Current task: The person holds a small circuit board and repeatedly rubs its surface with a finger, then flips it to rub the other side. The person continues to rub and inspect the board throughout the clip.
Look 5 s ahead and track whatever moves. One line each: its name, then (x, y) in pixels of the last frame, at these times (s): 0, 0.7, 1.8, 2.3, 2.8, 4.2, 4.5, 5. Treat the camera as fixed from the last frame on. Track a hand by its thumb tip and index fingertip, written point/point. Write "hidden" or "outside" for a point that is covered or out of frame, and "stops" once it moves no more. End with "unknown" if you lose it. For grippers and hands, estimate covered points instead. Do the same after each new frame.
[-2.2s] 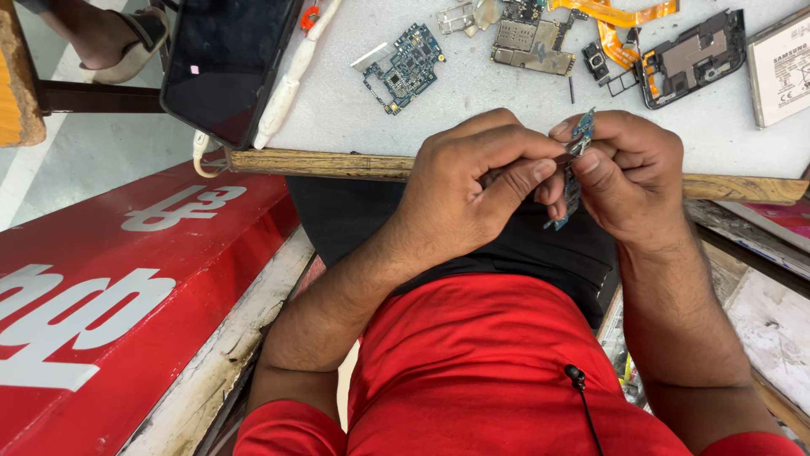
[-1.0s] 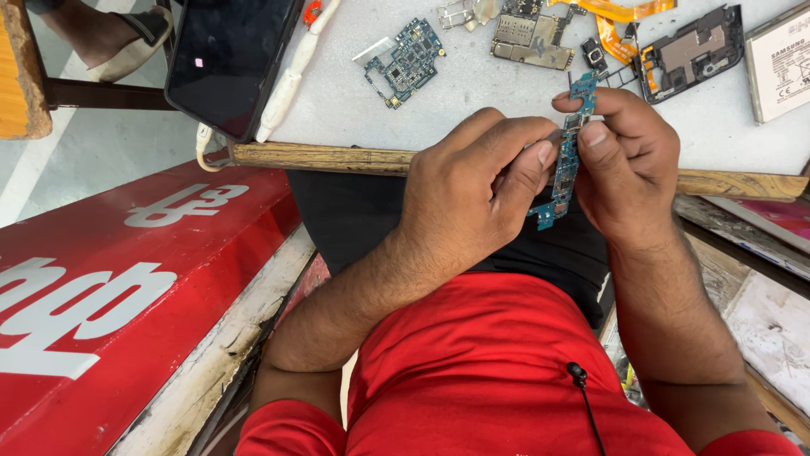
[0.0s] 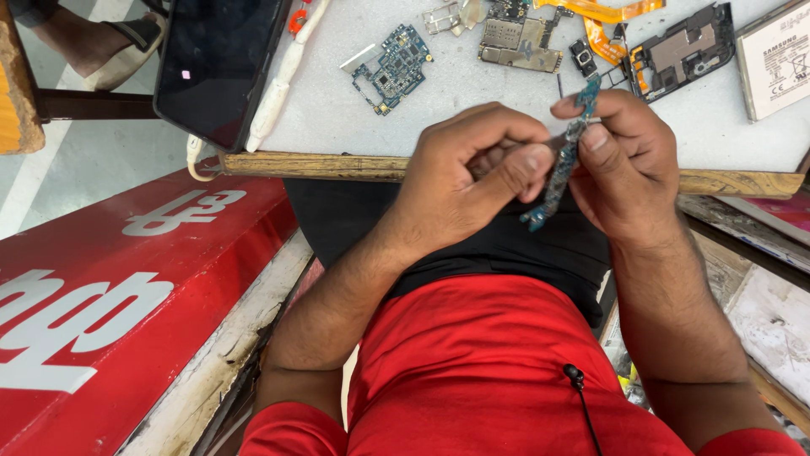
long blue circuit board: (566, 155) (538, 138) (545, 162) (529, 154) (597, 112) (679, 69) (667, 69) (660, 71)
thin metal blade: (552, 143) hidden (516, 151) (490, 153) (482, 102) hidden hidden hidden
small silver shield frame: (586, 122) (534, 138) (543, 154) (531, 150) (502, 118) (584, 143) (582, 138) (574, 140)
left hand: (544, 154)/(551, 148) (518, 145)/(516, 127) (524, 159)/(522, 160) (494, 154)/(493, 148) (470, 122)/(480, 107) (549, 157)/(552, 131) (550, 150)/(551, 126) (541, 152)/(541, 131)
right hand: (591, 130)/(566, 123) (550, 150)/(550, 128) (553, 166)/(542, 151) (539, 158)/(526, 137) (750, 130)/(650, 40) (579, 146)/(588, 105) (575, 137)/(582, 110) (569, 143)/(565, 120)

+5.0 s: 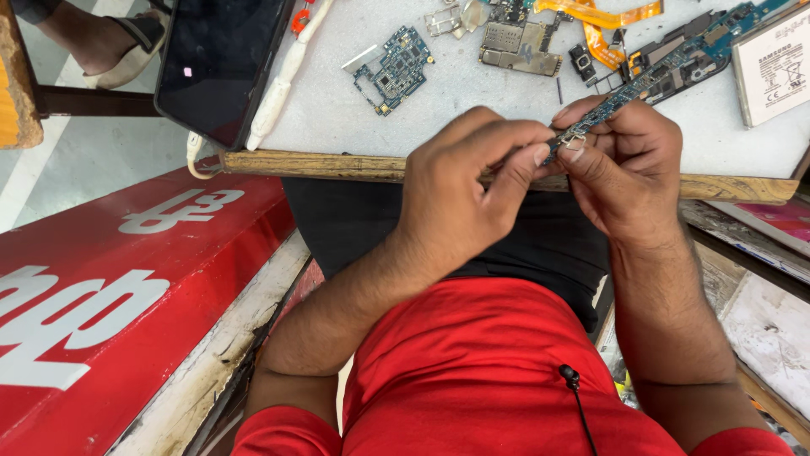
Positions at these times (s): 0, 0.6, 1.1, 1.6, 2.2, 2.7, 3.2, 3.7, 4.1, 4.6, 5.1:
long blue circuit board: (658, 76) (649, 71) (590, 51) (593, 52) (579, 55) (525, 88) (531, 106) (558, 158) (546, 152) (551, 158) (561, 166)
thin metal blade: hidden hidden hidden (422, 96) (396, 88) (429, 116) (463, 144) (498, 174) (512, 152) (529, 122) (531, 138)
small silver shield frame: (573, 142) (585, 144) hidden hidden outside stops
left hand: (541, 153)/(541, 133) (545, 158)/(543, 142) (531, 142)/(529, 112) (457, 66)/(452, 56) (416, 45)/(422, 15) (510, 105)/(508, 89) (513, 108)/(510, 104) (542, 157)/(543, 138) (525, 129)/(534, 102) (523, 131)/(525, 109) (531, 146)/(534, 152)
right hand: (568, 146)/(565, 123) (573, 148)/(567, 120) (533, 139)/(532, 89) (553, 132)/(547, 78) (565, 137)/(545, 71) (551, 158)/(520, 106) (588, 138)/(538, 104) (573, 126)/(568, 109) (563, 128)/(565, 102) (559, 130)/(556, 107) (558, 136)/(557, 130)

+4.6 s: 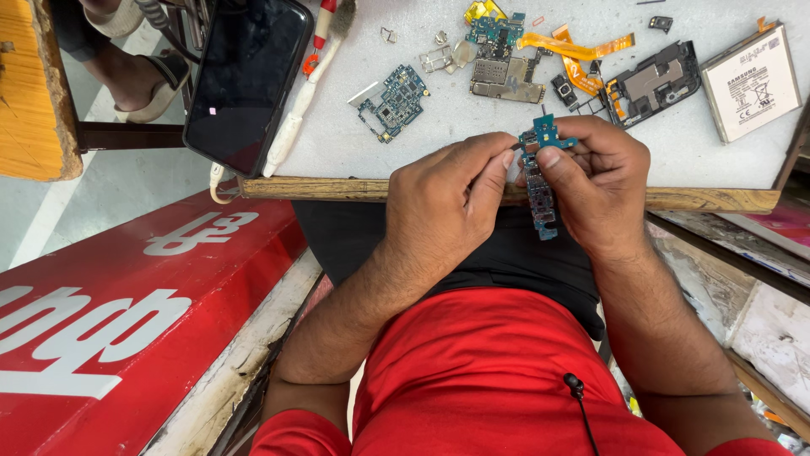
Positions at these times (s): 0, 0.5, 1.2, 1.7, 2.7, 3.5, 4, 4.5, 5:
long blue circuit board: (538, 177) (548, 184) (559, 186) (563, 190) (557, 177) (566, 184) (557, 166) (553, 171) (563, 179)
thin metal blade: (514, 147) (518, 160) (529, 164) hidden hidden (547, 168) (539, 156) (537, 152) (543, 159)
left hand: (509, 155)/(510, 135) (517, 167)/(522, 172) (524, 166)/(533, 173) (532, 170)/(541, 175) (538, 171)/(538, 145) (543, 169)/(549, 174) (536, 166)/(536, 146) (533, 158)/(535, 138) (538, 165)/(545, 153)
right hand: (546, 151)/(542, 130) (546, 157)/(545, 151) (554, 159)/(550, 160) (558, 162)/(553, 163) (567, 151)/(559, 149) (576, 162)/(562, 161) (593, 131)/(564, 141) (578, 137)/(560, 133) (582, 143)/(561, 151)

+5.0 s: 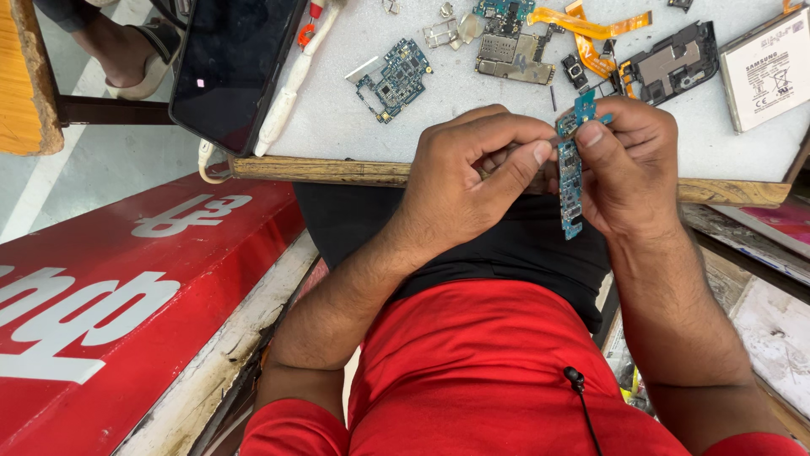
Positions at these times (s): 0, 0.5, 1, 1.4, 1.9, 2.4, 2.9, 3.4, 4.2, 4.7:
long blue circuit board: (571, 165) (577, 174) (564, 168) (564, 168) (572, 168) (549, 158) (535, 155) (537, 166) (545, 162) (546, 161)
thin metal blade: (552, 143) (558, 156) (544, 150) (535, 138) (524, 123) (512, 108) hidden hidden (511, 84) outside
left hand: (547, 149)/(553, 136) (556, 159)/(563, 154) (536, 162)/(541, 141) (547, 161)/(549, 143) (545, 166)/(547, 144) (528, 147)/(530, 115) (518, 134)/(528, 103) (525, 138)/(528, 99) (514, 110)/(513, 101) (415, 15)/outside
right hand: (592, 127)/(569, 136) (596, 137)/(571, 147) (592, 135)/(564, 138) (585, 135)/(565, 144) (597, 132)/(568, 144) (588, 131)/(552, 113) (562, 126)/(539, 95) (530, 139)/(520, 95) (537, 142)/(523, 99) (545, 138)/(533, 94)

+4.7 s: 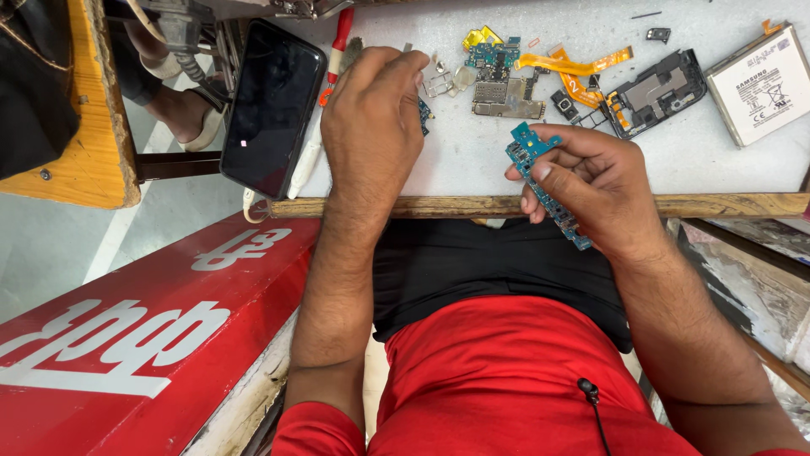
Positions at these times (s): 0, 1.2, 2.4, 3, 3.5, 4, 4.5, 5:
long blue circuit board: (545, 187) (547, 181) (558, 177) (571, 172) (570, 179) (562, 149) (587, 130) (590, 138)
thin metal blade: (408, 51) hidden (355, 137) stops
left hand: (413, 74)/(416, 53) (302, 129)/(234, 74) (359, 146)/(338, 107) (530, 225)/(525, 221) (493, 204)/(511, 185) (490, 174)/(502, 159) (500, 186)/(510, 148) (504, 199)/(512, 163)
right hand: (541, 166)/(528, 128) (540, 154)/(521, 121) (558, 149)/(536, 128) (629, 168)/(626, 118) (599, 154)/(632, 128) (634, 134)/(610, 89) (589, 141)/(577, 99) (594, 141)/(586, 102)

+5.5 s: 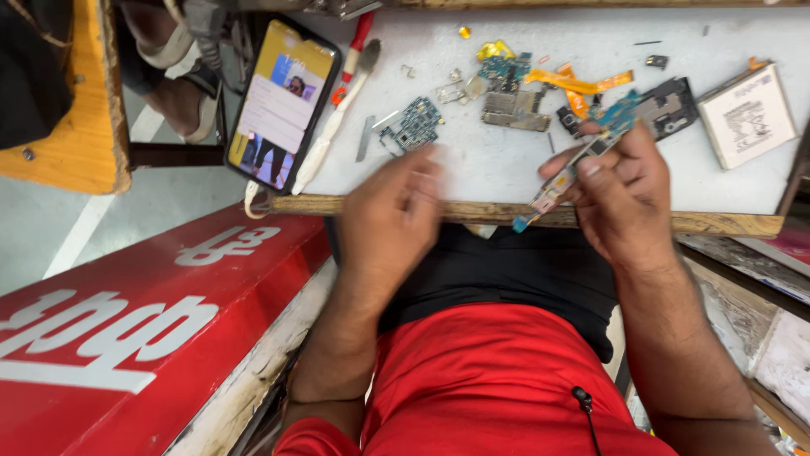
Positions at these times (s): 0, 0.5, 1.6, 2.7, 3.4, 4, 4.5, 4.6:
long blue circuit board: (578, 161) (558, 185) (560, 184) (566, 191) (566, 187) (564, 188) stops
thin metal blade: (364, 138) (364, 138) (529, 200) (543, 201) (539, 205) (539, 202) stops
left hand: (436, 177)/(432, 149) (371, 152)/(352, 114) (528, 200)/(534, 184) (539, 204)/(546, 195) (535, 213)/(539, 198) (536, 207)/(540, 196) stops
right hand: (587, 158)/(583, 123) (576, 177)/(545, 136) (567, 183)/(571, 155) (571, 191)/(574, 169) (570, 192)/(569, 173) (572, 190)/(572, 166) (571, 190)/(570, 172) (568, 190)/(567, 169)

